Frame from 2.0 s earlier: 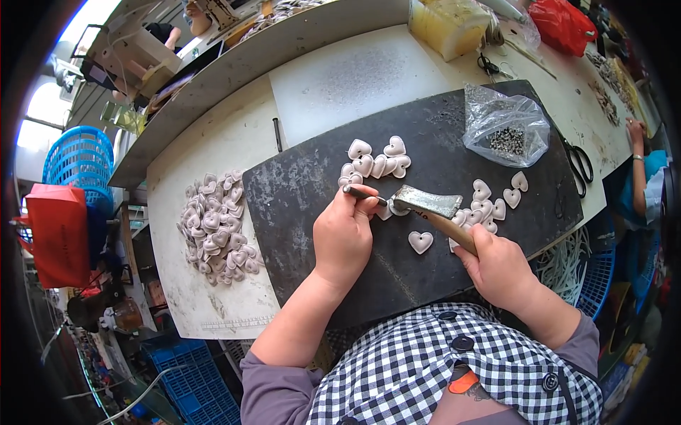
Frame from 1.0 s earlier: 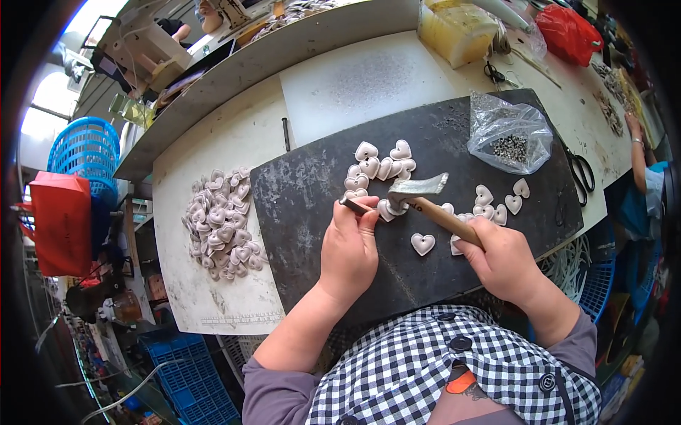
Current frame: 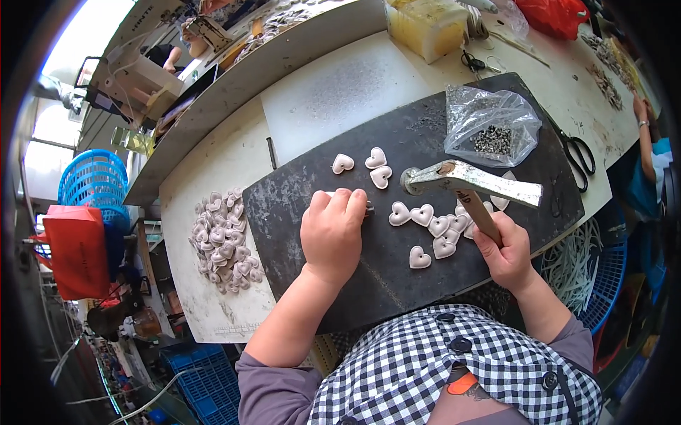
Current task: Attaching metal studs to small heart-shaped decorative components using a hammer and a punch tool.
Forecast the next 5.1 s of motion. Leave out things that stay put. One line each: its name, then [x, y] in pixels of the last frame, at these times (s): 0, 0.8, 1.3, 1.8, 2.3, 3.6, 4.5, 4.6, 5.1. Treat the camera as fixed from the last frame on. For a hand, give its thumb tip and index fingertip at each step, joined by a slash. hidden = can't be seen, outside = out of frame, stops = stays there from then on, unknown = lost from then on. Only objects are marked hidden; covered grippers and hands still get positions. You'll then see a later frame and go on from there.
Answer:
claw hammer with wooden handle: [471, 197] [468, 197] [441, 232] [431, 237] [433, 238] [443, 215] [432, 244] [433, 243] [437, 240]
dark metal punch tool: [369, 208] [371, 227] [331, 224] [355, 233] [351, 232] [368, 266] [352, 243] [359, 243] [357, 234]
pale pink padded heart: hidden hidden [349, 243] hidden hidden [347, 241] [410, 242] stops
small bunch of pale pink hearts: [336, 200] [339, 211] [332, 217] stops
left hand: [360, 210]/[359, 196] [366, 235]/[368, 217] [344, 237]/[346, 225] [367, 239]/[360, 231] [359, 233]/[359, 227] [382, 262]/[372, 257] [360, 245]/[361, 238] [361, 244]/[365, 239] [361, 239]/[365, 235]
right hand: [474, 235]/[476, 226] [474, 235]/[477, 225] [463, 267]/[466, 253] [454, 273]/[465, 258] [454, 273]/[465, 260] [464, 255]/[470, 246] [458, 276]/[467, 263] stops

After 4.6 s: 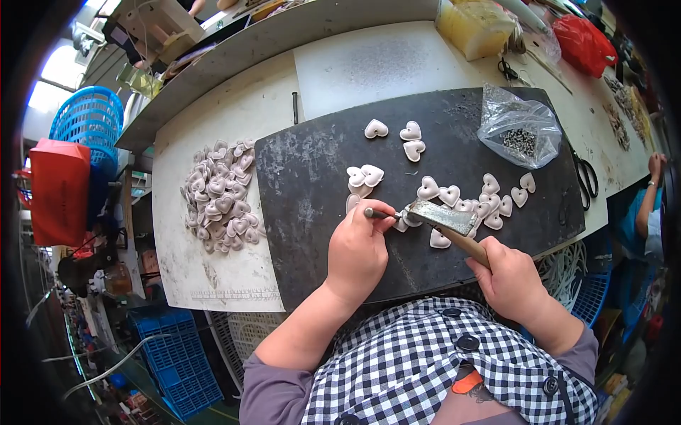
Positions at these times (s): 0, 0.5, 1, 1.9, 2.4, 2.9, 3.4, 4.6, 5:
claw hammer with wooden handle: [449, 227] [454, 225] [462, 264] [491, 173] [493, 177] [480, 188] [474, 209] [449, 251] [497, 249]
dark metal punch tool: [379, 214] [376, 204] [385, 176] [401, 122] [403, 156] [394, 217] [385, 247] [373, 220] [407, 230]
pale pink padded heart: [414, 150] [414, 150] [414, 150] [414, 150] [399, 167] [407, 222] [397, 239] stops
pale pink padded heart: [411, 132] [411, 132] [411, 132] [414, 129] [399, 161] [384, 193] stops
left hand: [380, 214]/[386, 210] [380, 210]/[386, 206] [402, 222]/[405, 212] [416, 143]/[405, 137] [391, 166]/[397, 151] [397, 226]/[395, 201] [389, 256]/[388, 238] [379, 227]/[381, 221] [393, 237]/[400, 226]
right hand: [472, 265]/[481, 255] [468, 265]/[483, 256] [474, 282]/[486, 259] [506, 223]/[508, 217] [505, 226]/[507, 220] [493, 240]/[497, 230] [488, 257]/[492, 247] [459, 290]/[474, 282] [487, 290]/[496, 276]

